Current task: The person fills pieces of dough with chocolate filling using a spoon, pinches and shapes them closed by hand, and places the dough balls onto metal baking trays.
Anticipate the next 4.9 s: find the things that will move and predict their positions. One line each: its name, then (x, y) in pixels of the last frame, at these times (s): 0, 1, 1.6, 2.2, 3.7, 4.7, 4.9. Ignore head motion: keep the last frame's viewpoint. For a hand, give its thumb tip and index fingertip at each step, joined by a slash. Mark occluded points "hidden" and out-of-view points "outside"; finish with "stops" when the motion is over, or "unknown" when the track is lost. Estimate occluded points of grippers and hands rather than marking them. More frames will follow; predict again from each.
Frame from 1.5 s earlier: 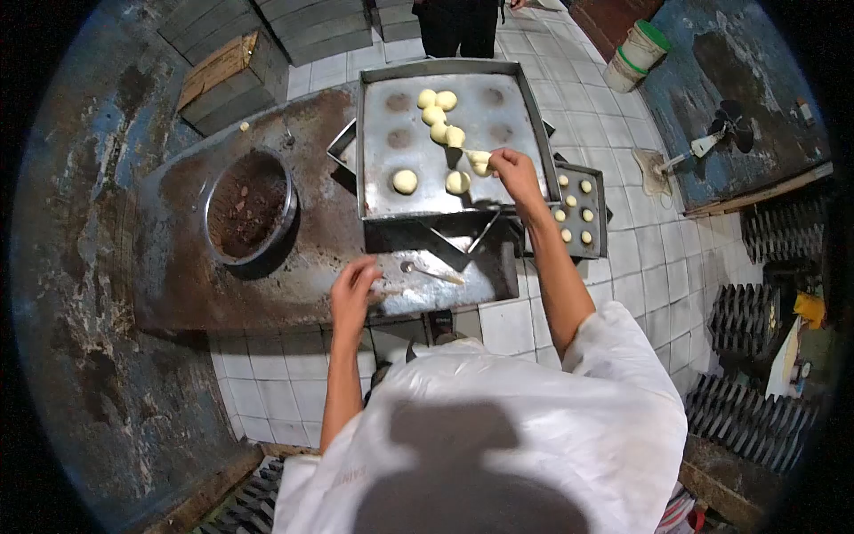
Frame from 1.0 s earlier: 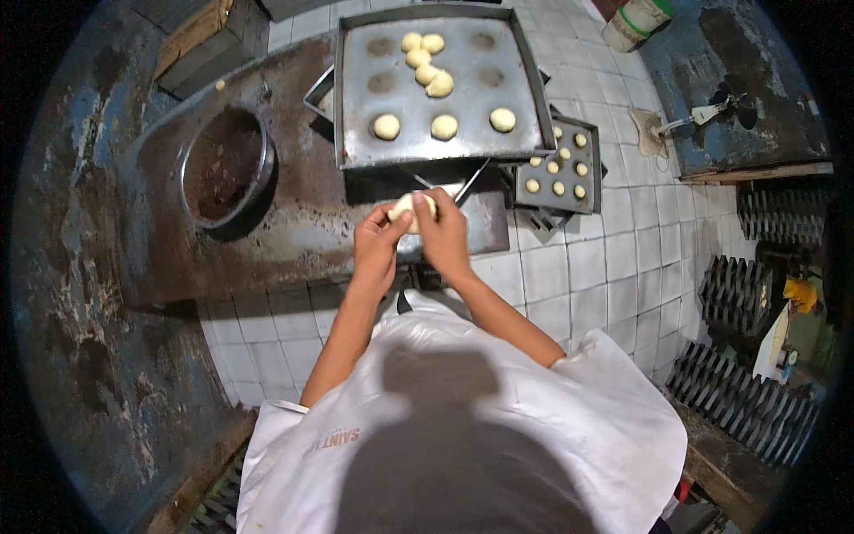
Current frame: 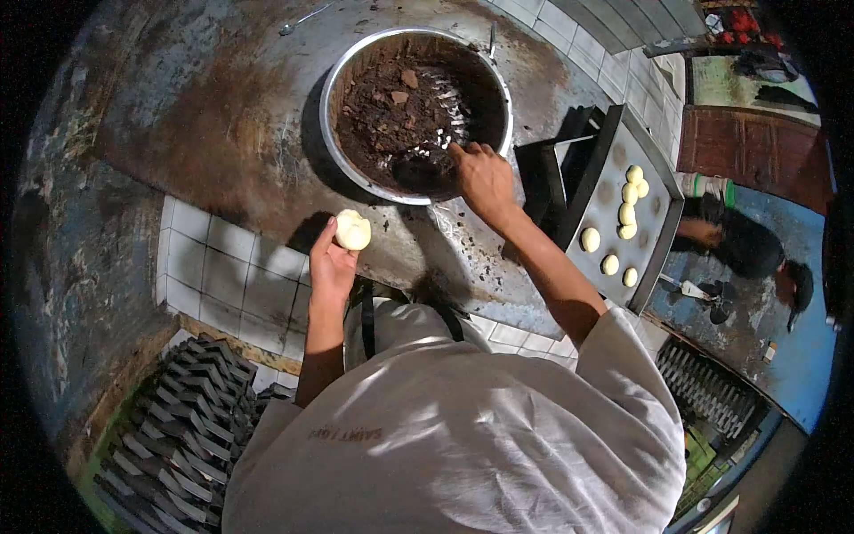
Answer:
metal spoon: (447, 147) (478, 241) hidden hidden (533, 301) stops
pale dough ball: (352, 230) (462, 235) (558, 321) (552, 341) (482, 370) (527, 346) (558, 337)
left hand: (330, 222)/(339, 214) (439, 221)/(460, 215) (566, 320)/(577, 309) (560, 354)/(559, 323) (481, 396)/(502, 370) (544, 336)/(550, 327) (577, 320)/(576, 323)
right hand: (465, 164)/(456, 149) (485, 260)/(490, 260) (590, 317)/(562, 305) (567, 376)/(583, 356) (495, 393)/(512, 395) (550, 363)/(555, 354) (574, 362)/(579, 348)

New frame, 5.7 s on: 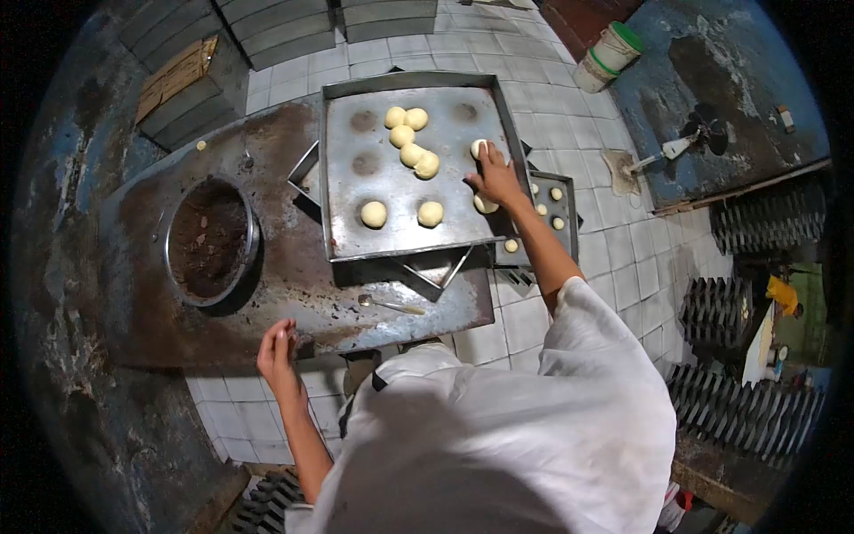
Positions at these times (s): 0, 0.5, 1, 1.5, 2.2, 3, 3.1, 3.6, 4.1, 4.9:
metal spoon: (388, 304) (388, 304) (388, 304) (352, 298) (292, 285) (200, 289) (217, 290) (300, 302) (410, 307) (410, 307)
pale dough ball: (426, 164) (426, 164) (470, 190) (381, 246) (235, 334) (194, 309) (196, 296) (275, 293) (329, 315) (254, 330)
left hand: (280, 328)/(285, 321) (273, 360)/(276, 353) (332, 269)/(337, 264) (379, 240)/(379, 232) (213, 325)/(224, 322) (176, 308)/(183, 299) (178, 296)/(184, 286) (244, 288)/(255, 276) (280, 313)/(312, 292) (234, 327)/(225, 310)
right hand: (468, 173)/(482, 145) (448, 137)/(457, 118) (484, 185)/(477, 182) (390, 227)/(393, 229) (297, 290)/(288, 280) (196, 289)/(202, 287) (211, 295)/(216, 293) (300, 312)/(310, 318) (367, 304)/(367, 294) (265, 359)/(254, 333)

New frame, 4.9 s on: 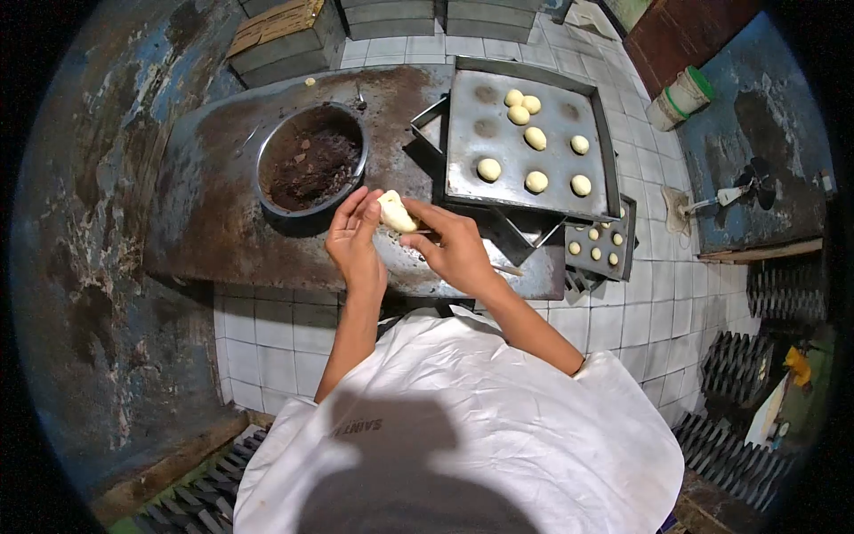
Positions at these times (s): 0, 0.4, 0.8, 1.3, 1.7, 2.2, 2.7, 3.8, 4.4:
pale dough ball: (395, 212) (352, 220) (336, 225) (334, 223) (368, 219) (443, 158) (486, 126) stops
pale dough ball: (535, 138) (535, 138) (535, 138) (535, 138) (535, 138) (535, 138) (535, 138) (496, 181) (376, 254)
left hand: (376, 203)/(364, 189) (332, 217)/(340, 186) (310, 210)/(324, 198) (311, 212)/(329, 207) (360, 200)/(371, 201) (453, 182)/(471, 189) (377, 249)/(378, 242) (521, 165)/(514, 159) (345, 223)/(359, 222)
right hand: (407, 236)/(406, 207) (351, 221)/(357, 208) (342, 220)/(343, 208) (335, 240)/(329, 218) (371, 214)/(376, 211) (458, 202)/(460, 189) (487, 140)/(489, 120) (547, 153)/(526, 156) (500, 264)/(497, 253)

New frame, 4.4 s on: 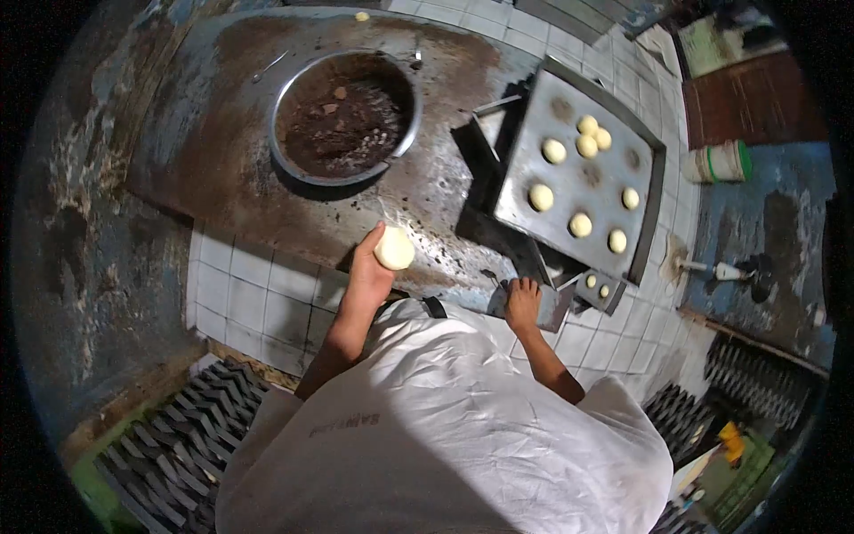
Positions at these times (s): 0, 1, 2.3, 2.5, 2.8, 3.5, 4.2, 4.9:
metal spoon: (507, 286) (334, 155) hidden hidden (503, 292) stops
pale dough ball: (394, 247) (325, 203) (472, 269) (449, 273) (397, 262) (353, 287) (399, 267) (543, 198)
left hand: (377, 223)/(392, 221) (282, 186)/(294, 180) (481, 300)/(485, 270) (449, 295)/(451, 271) (368, 276)/(377, 243) (311, 322)/(348, 283) (364, 281)/(389, 273) (573, 256)/(574, 261)
right hand: (515, 290)/(516, 278) (351, 155)/(361, 158) (499, 306)/(507, 280) (478, 308)/(477, 289) (409, 305)/(411, 287) (347, 307)/(344, 292) (383, 301)/(402, 288) (549, 272)/(551, 249)

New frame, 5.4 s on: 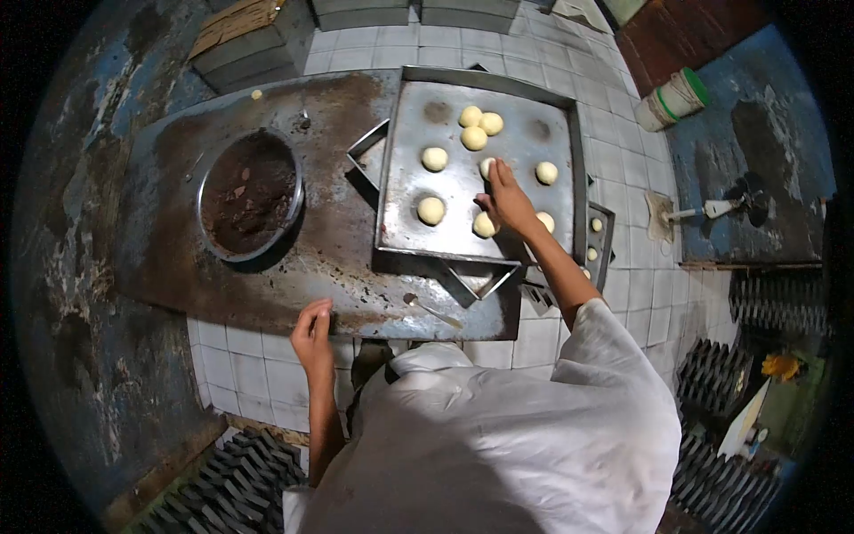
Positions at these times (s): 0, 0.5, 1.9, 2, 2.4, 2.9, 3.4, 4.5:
metal spoon: (431, 310) (431, 310) (398, 280) (327, 243) (273, 209) (244, 253) (399, 320) (442, 311)
pale dough ball: (474, 138) (473, 136) (271, 298) (260, 298) (227, 300) (230, 280) (326, 305) (293, 342)
left hand: (323, 310)/(328, 305) (306, 323)/(310, 320) (254, 280)/(263, 278) (242, 279)/(253, 280) (204, 293)/(217, 288) (210, 275)/(220, 267) (296, 293)/(315, 286) (293, 338)/(276, 311)
right hand: (481, 193)/(491, 164) (474, 143)/(481, 119) (397, 299)/(396, 287) (330, 264)/(327, 250) (264, 206)/(266, 202) (239, 258)/(245, 256) (406, 329)/(411, 330) (304, 347)/(299, 324)

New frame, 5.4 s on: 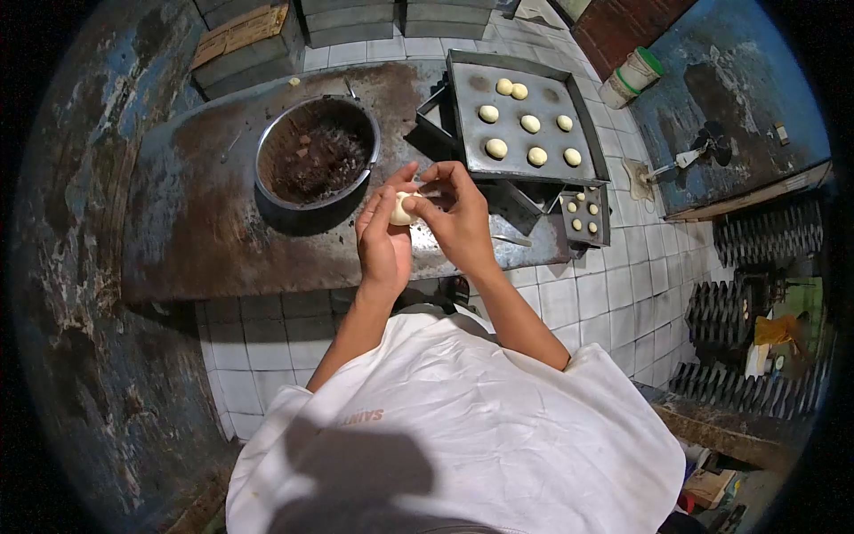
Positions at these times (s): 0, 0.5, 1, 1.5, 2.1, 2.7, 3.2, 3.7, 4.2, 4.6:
metal spoon: (508, 239) (508, 239) (508, 239) (508, 239) (508, 239) (508, 239) (508, 239) (496, 238) (350, 139) (336, 168)
pale dough ball: (403, 208) (401, 207) (460, 183) (522, 122) (552, 92) stops
pale dough ball: (519, 91) (519, 91) (519, 91) (519, 91) (519, 91) (527, 95) (540, 134) (414, 216) (308, 245) (305, 246)
left hand: (384, 189)/(406, 182) (385, 198)/(395, 186) (450, 154)/(459, 161) (567, 144)/(567, 159) (449, 190)/(449, 190) (493, 154)/(493, 155) (550, 127)/(539, 124) (395, 192)/(404, 192) (281, 237)/(289, 233) (279, 242)/(286, 236)
right hand: (417, 194)/(421, 184) (412, 208)/(410, 193) (478, 184)/(474, 170) (555, 166)/(540, 162) (555, 84)/(557, 82) (537, 94)/(536, 91) (562, 113)/(557, 125) (510, 238)/(510, 227) (352, 137)/(356, 137) (344, 166)/(349, 164)

